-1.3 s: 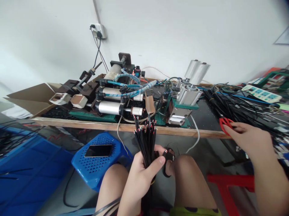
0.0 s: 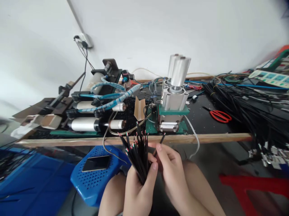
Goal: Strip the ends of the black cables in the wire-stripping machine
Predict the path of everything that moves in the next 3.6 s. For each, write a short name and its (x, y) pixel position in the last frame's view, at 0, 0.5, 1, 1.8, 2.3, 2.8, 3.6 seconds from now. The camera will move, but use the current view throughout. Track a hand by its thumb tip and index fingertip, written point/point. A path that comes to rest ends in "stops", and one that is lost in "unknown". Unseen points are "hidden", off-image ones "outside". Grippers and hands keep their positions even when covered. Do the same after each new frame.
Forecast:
bundle of black cables: (140, 160) (155, 153) (153, 150) (151, 148) (151, 147) (151, 144) (144, 156)
single black cable: (160, 144) (173, 133) (169, 129) (168, 127) (168, 127) (167, 129) (162, 142)
left hand: (154, 162)/(154, 162) (170, 153)/(169, 153) (169, 147)/(167, 149) unknown
right hand: (156, 144)/(147, 149) (169, 133)/(165, 148) (168, 130)/(171, 151) (167, 128)/(169, 146) (166, 129)/(168, 147) (166, 128)/(167, 147) (160, 145)/(159, 162)

